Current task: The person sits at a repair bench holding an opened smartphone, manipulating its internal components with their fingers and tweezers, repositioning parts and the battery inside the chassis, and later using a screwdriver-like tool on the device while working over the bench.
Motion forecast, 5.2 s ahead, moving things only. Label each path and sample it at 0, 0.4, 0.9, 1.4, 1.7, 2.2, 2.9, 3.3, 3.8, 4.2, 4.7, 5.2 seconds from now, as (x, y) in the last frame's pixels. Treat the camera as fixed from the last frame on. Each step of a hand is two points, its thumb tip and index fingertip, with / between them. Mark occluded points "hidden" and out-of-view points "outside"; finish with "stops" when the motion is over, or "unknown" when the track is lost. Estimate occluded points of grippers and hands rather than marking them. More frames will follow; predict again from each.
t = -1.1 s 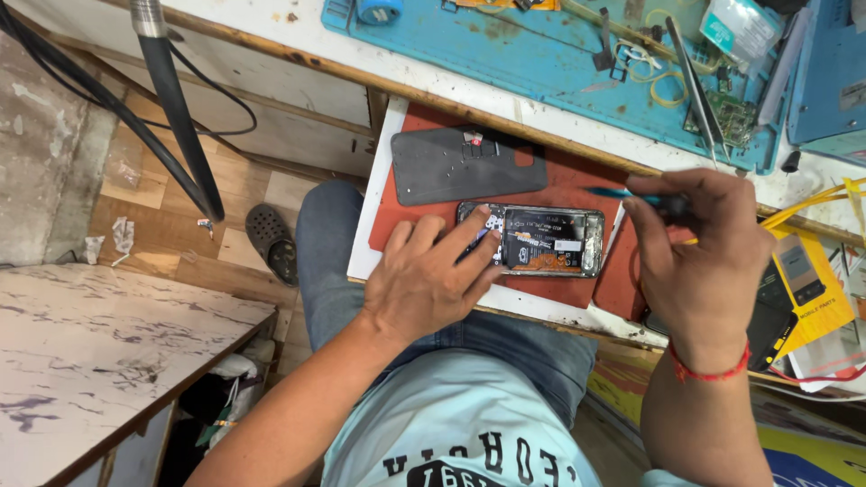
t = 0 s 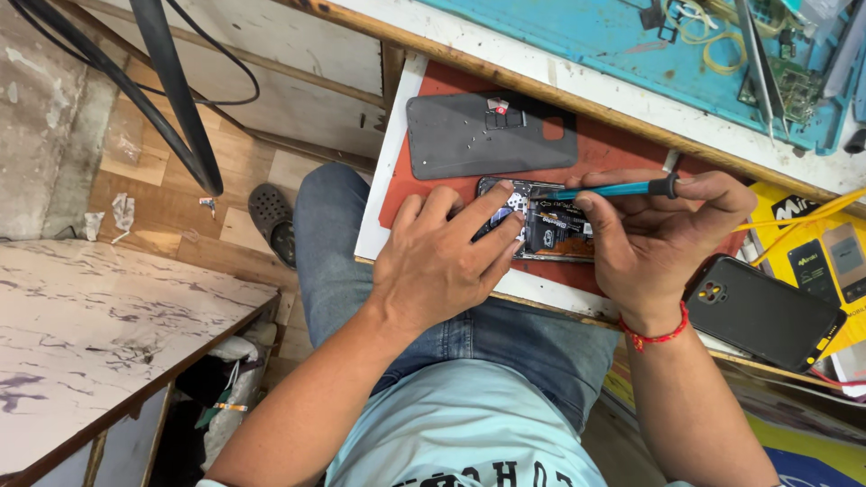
blue precision screwdriver with black cap: (616, 189) (611, 189) (617, 188) (551, 197) (544, 203) (562, 190) (573, 210) (556, 218) (548, 220) (606, 190) (639, 177) (637, 177)
right hand: (590, 193)/(671, 188) (593, 194)/(675, 186) (602, 191)/(680, 185) (560, 207)/(542, 183) (563, 205)/(529, 181) (560, 195)/(556, 182) (563, 218)/(561, 198) (559, 227)/(548, 205) (550, 228)/(549, 205) (600, 182)/(599, 166) (615, 167)/(623, 166) (608, 171)/(621, 174)

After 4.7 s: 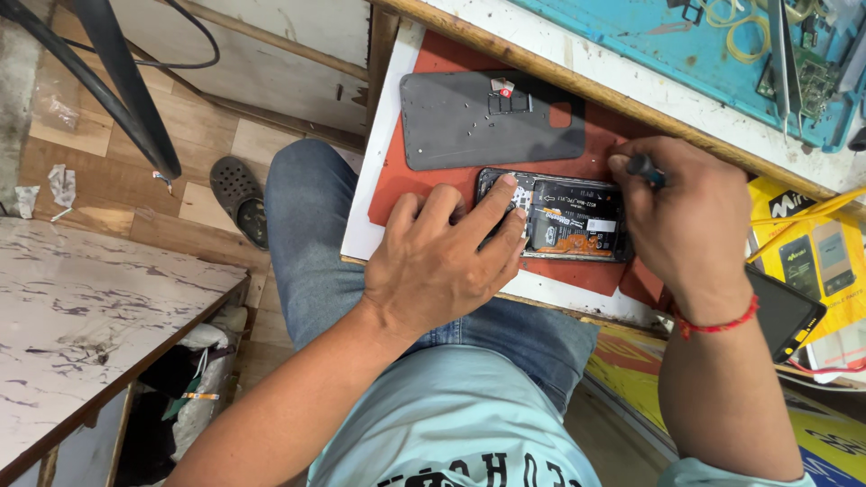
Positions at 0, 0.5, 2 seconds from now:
blue precision screwdriver with black cap: (641, 168) (639, 168) (577, 195)
right hand: (618, 156)/(625, 156) (609, 161)/(623, 164) (572, 191)/(560, 178)

